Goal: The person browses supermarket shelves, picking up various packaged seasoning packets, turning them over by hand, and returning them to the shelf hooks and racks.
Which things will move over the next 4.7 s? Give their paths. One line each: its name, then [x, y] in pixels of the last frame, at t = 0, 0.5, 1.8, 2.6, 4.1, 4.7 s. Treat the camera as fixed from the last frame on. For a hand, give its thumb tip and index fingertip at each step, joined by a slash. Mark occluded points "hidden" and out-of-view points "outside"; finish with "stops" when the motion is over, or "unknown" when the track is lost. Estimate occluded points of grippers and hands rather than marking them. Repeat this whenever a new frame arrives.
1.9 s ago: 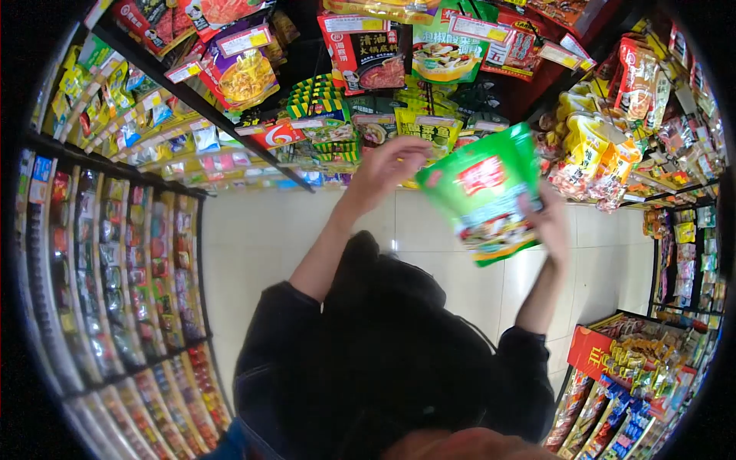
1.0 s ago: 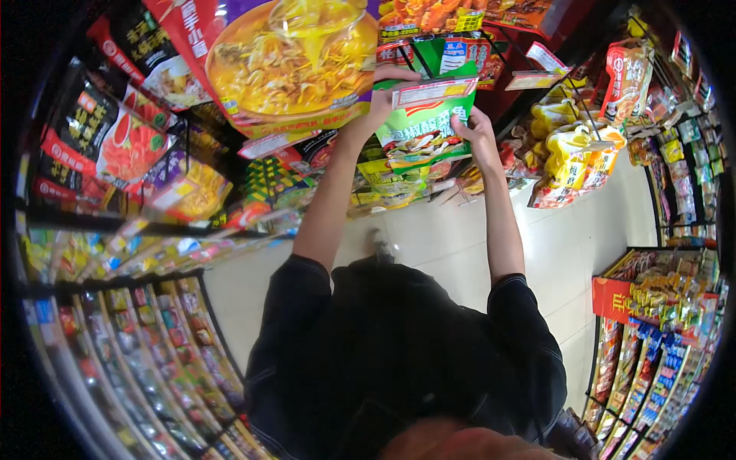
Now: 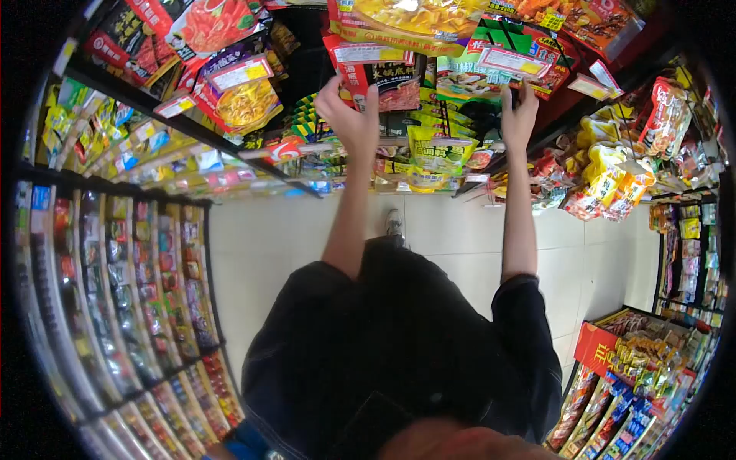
black and red hot pot base packet: [382, 76] [374, 106] [304, 212] [283, 210] outside outside
purple and red fish seasoning packet: [408, 21] [408, 21] [408, 21] outside [487, 238] [492, 239]
left hand: [374, 89]/[343, 79] [343, 92]/[332, 87] [277, 182]/[276, 174] [248, 186]/[245, 174] unknown
right hand: [505, 89]/[524, 81] [452, 211]/[454, 200] [301, 185]/[298, 149] unknown

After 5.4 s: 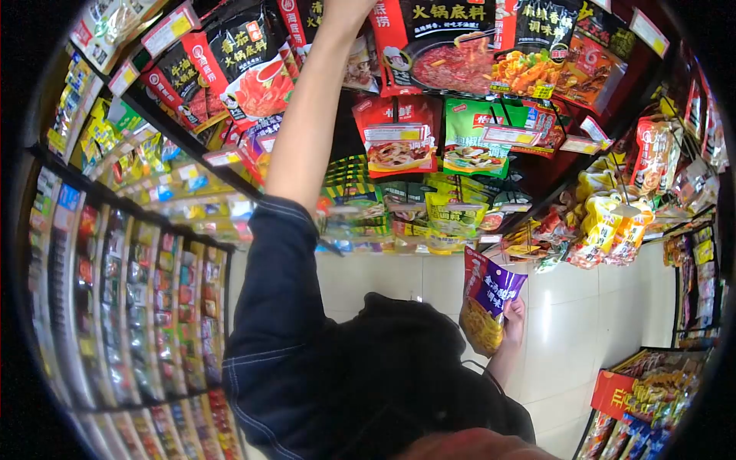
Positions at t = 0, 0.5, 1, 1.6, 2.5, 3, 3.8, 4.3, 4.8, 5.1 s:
black and red hot pot base packet: [437, 37] [430, 50] [449, 70] [433, 46] stops
purple and red fish seasoning packet: [490, 301] [492, 299] [484, 288] [335, 238] [267, 169] [270, 169] [271, 154] [271, 168] stops
left hand: outside outside [406, 1]/outside [304, 234]/[300, 223] [234, 151]/[232, 145] [237, 144]/[232, 135] [262, 140]/[243, 126] [303, 243]/[289, 221] [336, 305]/[336, 303] [375, 339]/[375, 336]
right hand: [506, 300]/[502, 290] [506, 298]/[502, 289] [499, 290]/[495, 283] [348, 227]/[344, 221] [265, 152]/[266, 145] [268, 148]/[272, 141] [291, 208]/[287, 204] [298, 212]/[299, 209] [443, 304]/[438, 303] [483, 375]/[481, 376]

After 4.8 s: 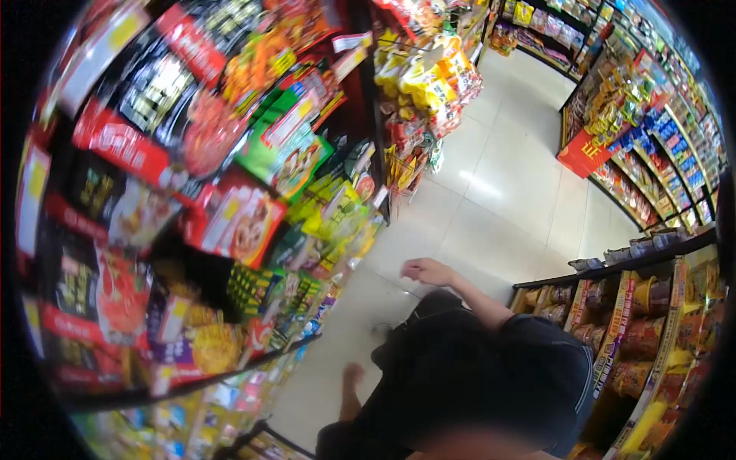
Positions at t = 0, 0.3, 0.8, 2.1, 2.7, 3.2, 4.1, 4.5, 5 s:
small beige hot pot base packet: hidden hidden hidden hidden outside outside [483, 33] [475, 30] [469, 25]
left hand: [359, 366]/[358, 365] [410, 348]/[407, 347] [461, 206]/[461, 207] [599, 60]/[602, 66] [488, 239]/[488, 241] [496, 241]/[495, 239] [480, 27]/[476, 31] [470, 19]/[465, 19] [465, 17]/[461, 13]
right hand: [407, 273]/[404, 276] [497, 267]/[497, 268] [537, 208]/[533, 209] [515, 140]/[512, 143] outside outside [494, 37]/[487, 38] [482, 29]/[471, 30] [477, 27]/[466, 27]

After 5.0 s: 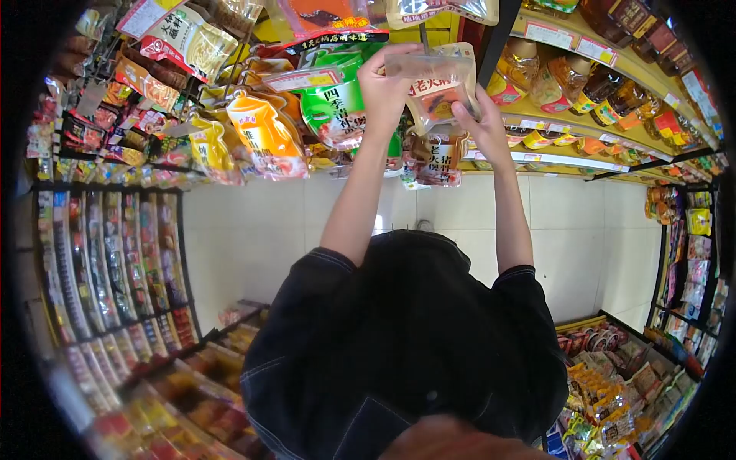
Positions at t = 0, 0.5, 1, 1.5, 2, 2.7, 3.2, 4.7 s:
small beige hot pot base packet: [437, 87] [445, 41] hidden hidden hidden [424, 39] [424, 39] hidden
orange and red dipping sauce packet: [147, 83] [147, 83] [147, 83] [142, 119] [250, 207] [427, 102] [419, 104] hidden
left hand: [420, 64]/[419, 50] [428, 133]/[421, 95] [138, 107]/[140, 104] [110, 126]/[116, 109] [237, 212]/[242, 203] [411, 98]/[404, 80] [407, 86]/[404, 80] [355, 226]/[361, 223]
right hand: [453, 105]/[454, 88] [449, 70]/[453, 57] [465, 139]/[474, 127] [467, 168]/[472, 159] [430, 184]/[427, 171] [450, 79]/[447, 74] [432, 80]/[435, 68] [476, 146]/[477, 139]

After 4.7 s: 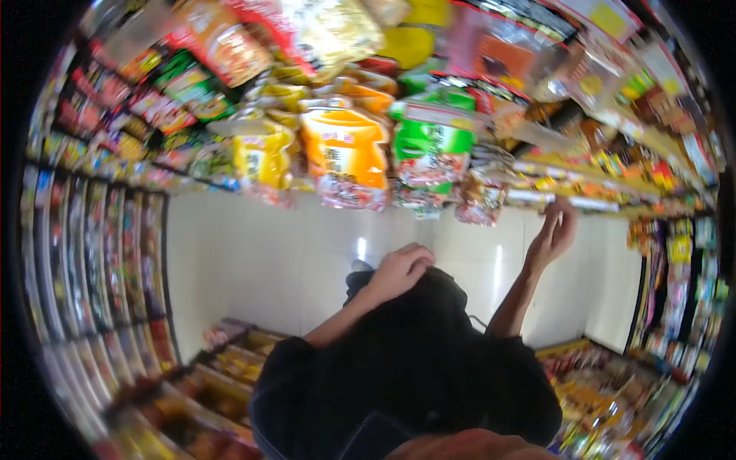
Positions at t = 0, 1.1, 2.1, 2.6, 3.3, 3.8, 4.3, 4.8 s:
clear and black packet with red hot pot block: [506, 55] [506, 55] [545, 95] [368, 188] [207, 81] [196, 79] [215, 50] [233, 46]
white and red dipping sauce packet: [320, 30] [320, 30] [320, 30] [320, 30] [320, 30] [320, 30] [300, 19] [320, 25]
left hand: [425, 264]/[430, 261] [312, 50]/[289, 45] [345, 151]/[343, 139] [320, 165]/[324, 157] [165, 39]/[169, 26] [150, 20]/[159, 11] [183, 4]/outside [219, 25]/[167, 11]
right hand: [553, 204]/[553, 198] [591, 166]/[593, 152] [614, 53]/[600, 44] [377, 153]/[386, 153] [210, 23]/[220, 25] [213, 16]/[229, 14] [275, 25]/outside outside

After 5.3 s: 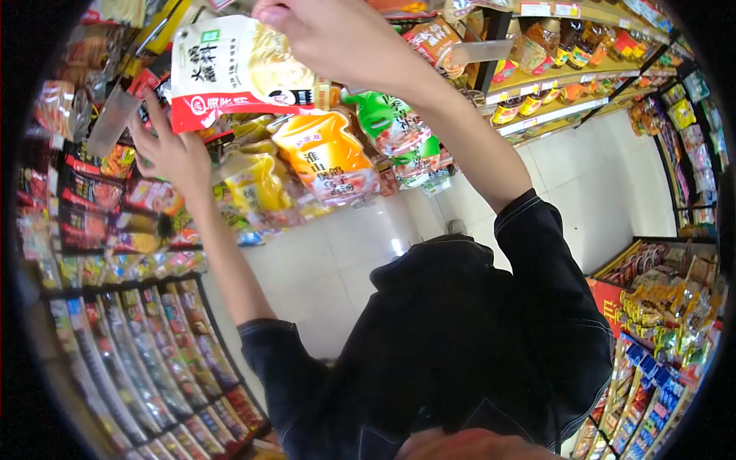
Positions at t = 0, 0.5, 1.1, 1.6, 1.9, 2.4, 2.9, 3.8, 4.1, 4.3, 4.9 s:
clear and black packet with red hot pot block: [155, 98] [184, 114] stops
white and red dipping sauce packet: [244, 74] [305, 129] [502, 152] [488, 82] [487, 77] [481, 74] [451, 59] [445, 57] stops
left hand: [180, 109]/[149, 90] [188, 134]/[172, 120] [474, 141]/[471, 140] [467, 63]/[461, 57] [465, 56]/[455, 56] [459, 53]/[447, 42] [482, 136]/[488, 109] [344, 205]/[319, 188] [342, 202]/[311, 187] [340, 195]/[297, 185] [348, 191]/[314, 177]
right hand: [270, 20]/[266, 20] [340, 65]/[332, 74] [522, 138]/[520, 137] [506, 69]/[503, 69] [504, 62]/[500, 63] [499, 57]/[496, 56] [487, 55]/[480, 47] [404, 123]/[427, 97] [417, 123]/[433, 99] [419, 122]/[430, 99] [426, 115]/[433, 92]

